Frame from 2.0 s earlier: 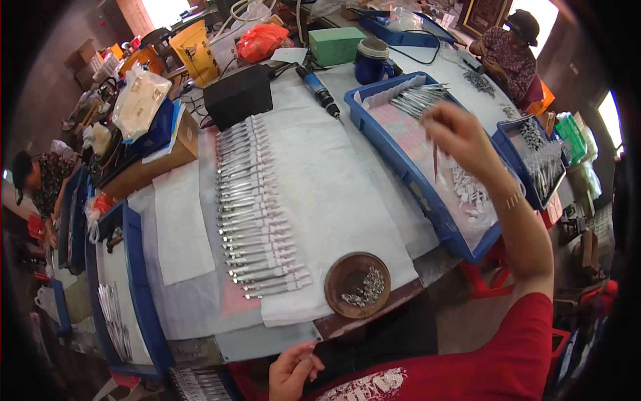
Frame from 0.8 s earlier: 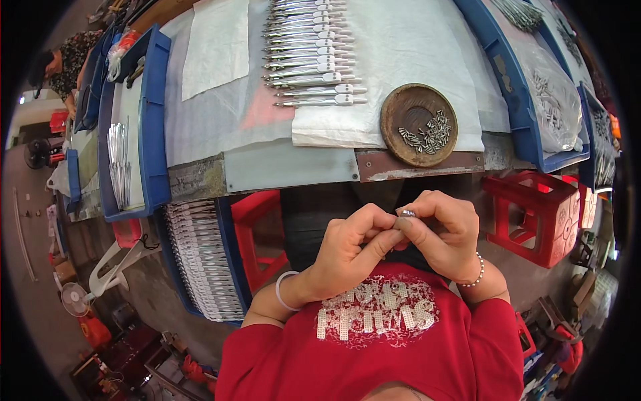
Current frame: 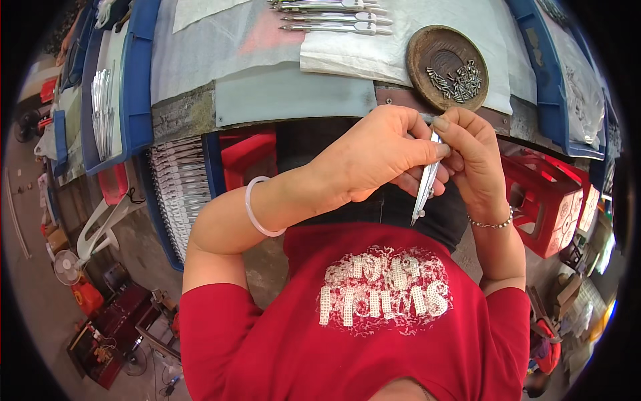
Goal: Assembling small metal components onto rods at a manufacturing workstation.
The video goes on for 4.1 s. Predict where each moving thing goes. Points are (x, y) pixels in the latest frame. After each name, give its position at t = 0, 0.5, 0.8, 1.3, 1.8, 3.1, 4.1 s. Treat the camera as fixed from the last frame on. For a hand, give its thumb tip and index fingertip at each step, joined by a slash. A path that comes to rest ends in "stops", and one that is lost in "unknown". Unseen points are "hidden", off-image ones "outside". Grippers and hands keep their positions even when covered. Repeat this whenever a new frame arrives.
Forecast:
plain metal compass leg: (425, 180) (433, 177) (437, 178) (441, 180) (447, 194) (386, 209) (388, 212)
metal compass leg with knob: (430, 182) (438, 179) (441, 180) (446, 182) (451, 196) (390, 210) (393, 213)
left hand: (445, 142)/(435, 150) (459, 146)/(444, 152) (464, 153)/(448, 155) (471, 162)/(455, 160) (476, 176)/(459, 175) (405, 189)/(397, 185) (404, 191)/(395, 190)
right hand: (443, 120)/(445, 132) (463, 121)/(463, 132) (472, 125)/(468, 137) (482, 136)/(475, 145) (493, 155)/(483, 163) (409, 157)/(411, 168) (408, 159)/(410, 170)

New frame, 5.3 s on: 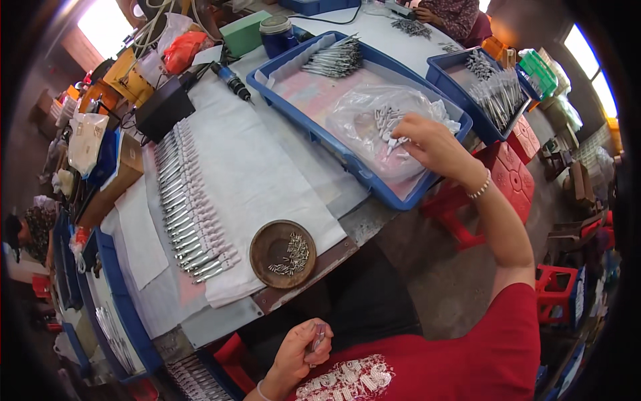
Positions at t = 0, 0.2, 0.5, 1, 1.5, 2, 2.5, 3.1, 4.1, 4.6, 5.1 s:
plain metal compass leg: (314, 341) (315, 338) (316, 325) (290, 342) (296, 349) (295, 356) (301, 347) (303, 346) (291, 343) (282, 338) (285, 335)
metal compass leg with knob: (317, 342) (318, 339) (318, 325) (292, 343) (299, 349) (297, 355) (304, 347) (305, 346) (293, 343) (284, 338) (287, 335)
white plastic compass head: hidden hidden hidden (294, 306) (293, 315) (297, 331) (292, 336) (290, 330) (289, 318) (279, 314) (283, 313)
right hand: (409, 146)/(404, 138) (392, 144)/(391, 142) (400, 145)/(396, 135) (301, 305)/(294, 295) (292, 315)/(291, 304) (286, 305)/(275, 300) (255, 292)/(258, 303) (252, 282)/(254, 294) (260, 249)/(239, 268) (294, 225)/(290, 220) (290, 249)/(288, 245)

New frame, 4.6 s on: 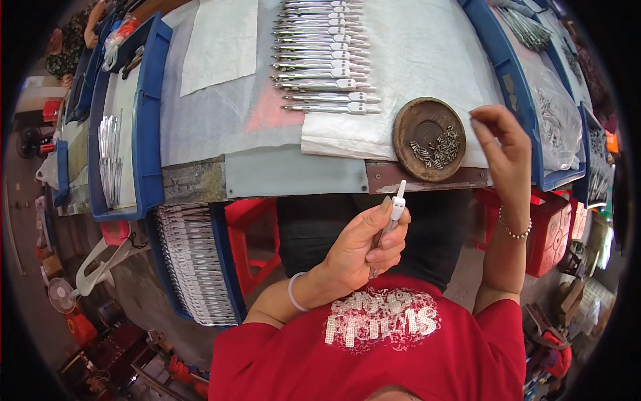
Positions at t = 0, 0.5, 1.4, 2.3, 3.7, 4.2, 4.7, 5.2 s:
plain metal compass leg: (384, 236) (387, 233) (395, 231) (408, 237) (392, 245) (378, 237) stops
metal compass leg with knob: (387, 237) (390, 234) (397, 232) (410, 238) (395, 246) (381, 238) stops
white plastic compass head: (399, 205) (401, 205) (408, 202) (423, 213) (407, 216) (392, 205) (392, 208) (396, 209)
small metal screw: hidden hidden hidden hidden hidden (430, 189) (397, 209) hidden
left hand: (381, 201)/(405, 219) (384, 201)/(406, 219) (394, 199)/(404, 221) (409, 222)/(430, 215) (395, 217)/(412, 235) (375, 205)/(399, 218) (376, 202)/(396, 213) (380, 204)/(397, 222)
right hand: (476, 124)/(475, 116) (441, 140)/(446, 135) (418, 208)/(423, 204) (417, 223)/(413, 217) (448, 150)/(445, 142) (437, 187)/(440, 180) (408, 210)/(414, 192) (403, 206)/(394, 186)

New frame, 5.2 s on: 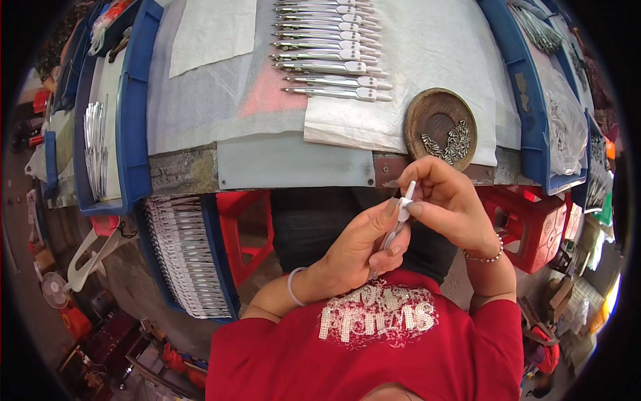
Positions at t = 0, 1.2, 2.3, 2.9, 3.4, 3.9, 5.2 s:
plain metal compass leg: (389, 239) (384, 252) (320, 76) hidden hidden hidden hidden
metal compass leg with knob: (392, 240) (387, 253) (320, 78) hidden hidden hidden hidden
white plastic compass head: (406, 206) (408, 224) (358, 80) hidden hidden hidden hidden
left hand: (389, 200)/(405, 219) (396, 224)/(412, 221) outside outside (88, 102)/(89, 96) (112, 93)/(109, 97) (392, 255)/(393, 248)
right hand: (414, 204)/(405, 181) (419, 224)/(408, 210) (368, 91)/(362, 77) (320, 248)/(312, 238) (304, 253)/(298, 245) (295, 246)/(292, 238) (396, 234)/(399, 229)

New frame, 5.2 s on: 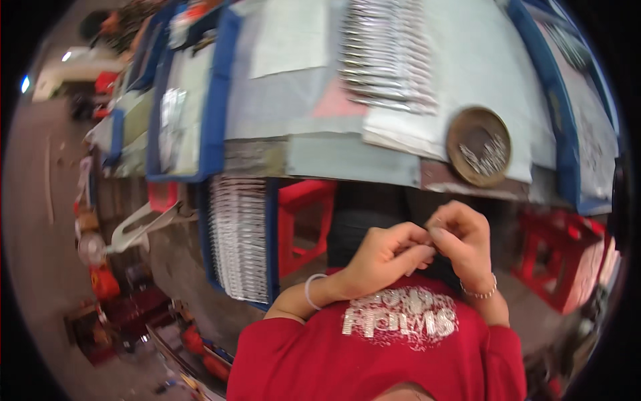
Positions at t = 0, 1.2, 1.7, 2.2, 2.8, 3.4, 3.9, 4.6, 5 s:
plain metal compass leg: (425, 244) (439, 237) (409, 219) (373, 190) (375, 199) (439, 216) (444, 235) (443, 250) (437, 251)
metal compass leg with knob: hidden hidden hidden hidden hidden (482, 245) (457, 231) (454, 239) (440, 253)
left hand: (427, 251)/(430, 247) (427, 242)/(434, 240) (401, 210)/(411, 213) (376, 198)/(391, 197) (372, 199)/(390, 195) (435, 222)/(442, 216) (444, 238)/(444, 233) (450, 247)/(446, 246) (452, 236)/(446, 235)
right hand: (434, 233)/(436, 229) (449, 229)/(449, 227) (591, 99)/(589, 97) (567, 49)/(564, 46) unknown

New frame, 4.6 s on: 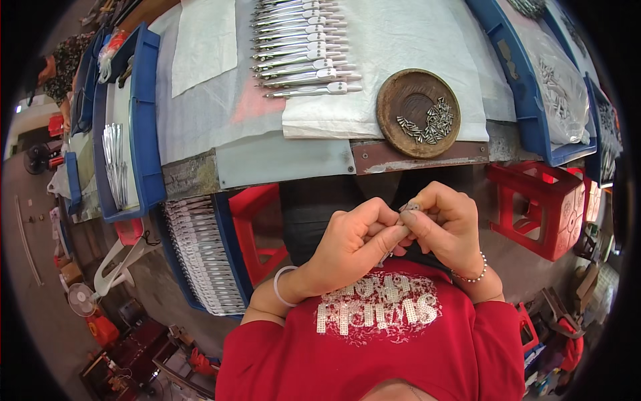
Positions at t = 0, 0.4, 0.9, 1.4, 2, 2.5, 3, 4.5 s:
plain metal compass leg: (394, 236) (388, 237) (388, 231) (390, 234) (413, 221) (415, 241) stops
metal compass leg with knob: (404, 221) (392, 237) (392, 232) (395, 235) (417, 224) (417, 244) stops
left hand: (400, 231)/(397, 230) (401, 217)/(395, 217) (403, 205)/(396, 208) (411, 211)/(401, 214) (421, 181)/(431, 198) (422, 220)/(430, 240) (410, 222)/(421, 241) (413, 251)/(413, 227)
right hand: (408, 214)/(412, 215) (401, 190)/(409, 200) (404, 181)/(411, 193) (412, 183)/(419, 197) (444, 184)/(448, 196) (557, 154)/(555, 154) (554, 99)/(557, 89) (446, 238)/(442, 218)

